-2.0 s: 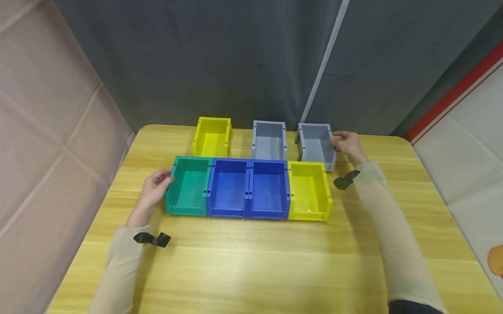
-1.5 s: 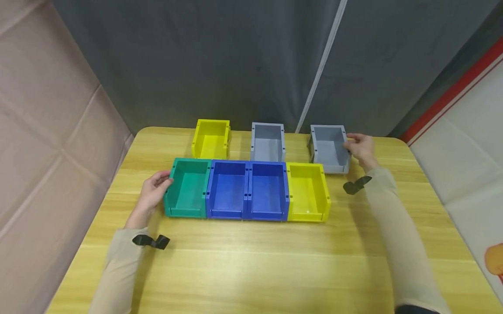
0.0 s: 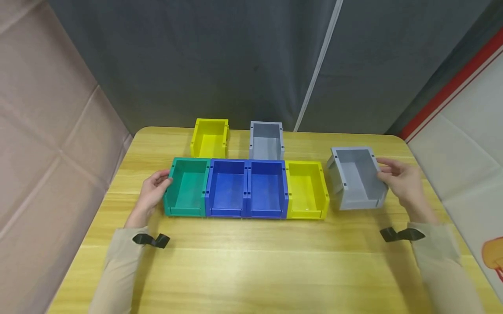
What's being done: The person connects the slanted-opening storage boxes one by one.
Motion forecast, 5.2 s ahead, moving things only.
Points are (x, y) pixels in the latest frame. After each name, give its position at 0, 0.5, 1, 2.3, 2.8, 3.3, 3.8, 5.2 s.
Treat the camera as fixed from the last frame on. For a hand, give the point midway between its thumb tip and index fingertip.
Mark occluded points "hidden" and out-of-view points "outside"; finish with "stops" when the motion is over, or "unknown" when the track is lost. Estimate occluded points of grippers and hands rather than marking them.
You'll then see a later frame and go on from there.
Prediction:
gray storage box: (357, 178) (352, 182) (352, 183) (350, 183) (349, 184) (349, 184) (349, 184) (346, 188)
right hand: (381, 167) (376, 173) (373, 171) (334, 170) (334, 170) (333, 170) (333, 172) (329, 179)

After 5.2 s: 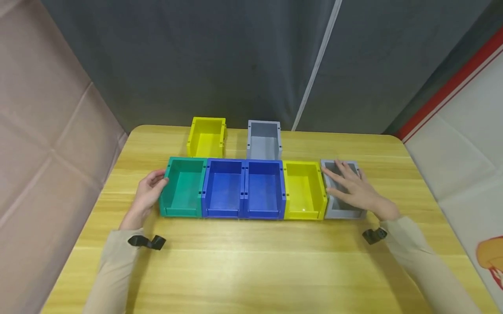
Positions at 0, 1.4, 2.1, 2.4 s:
right hand: (326, 180) (324, 160) (295, 136) (288, 133)

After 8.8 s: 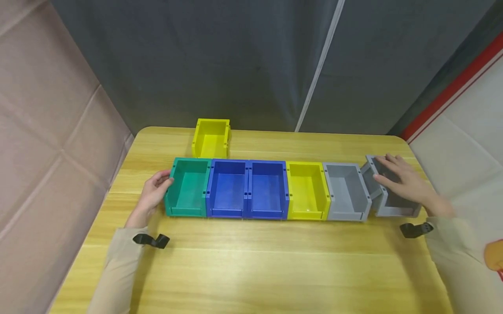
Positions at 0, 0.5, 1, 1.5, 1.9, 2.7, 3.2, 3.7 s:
gray storage box: (392, 186) (392, 186) (391, 186) (385, 191) stops
right hand: (382, 166) (377, 165) (376, 166) (369, 172) (367, 174) (363, 157) (329, 136) unknown

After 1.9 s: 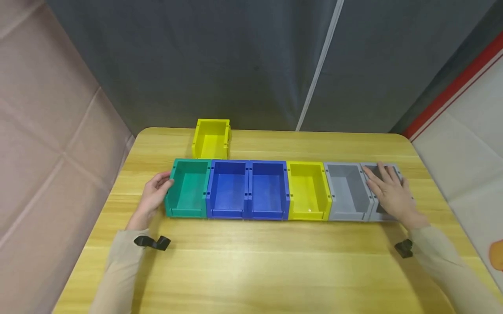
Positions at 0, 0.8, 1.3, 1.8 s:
right hand: (368, 174) (364, 156) (330, 135) unknown

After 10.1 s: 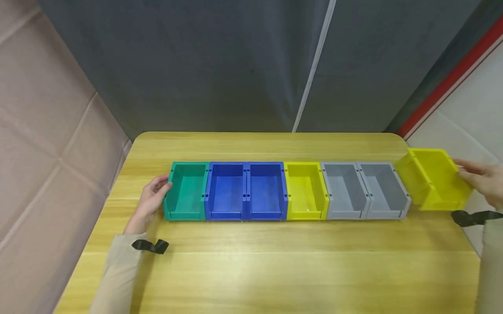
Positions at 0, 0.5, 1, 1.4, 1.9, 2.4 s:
yellow storage box: (434, 179) (431, 183) (428, 185) (426, 185) (424, 188) (422, 190)
right hand: (463, 162) (458, 167) (441, 160) (418, 161) (413, 164) (406, 168)

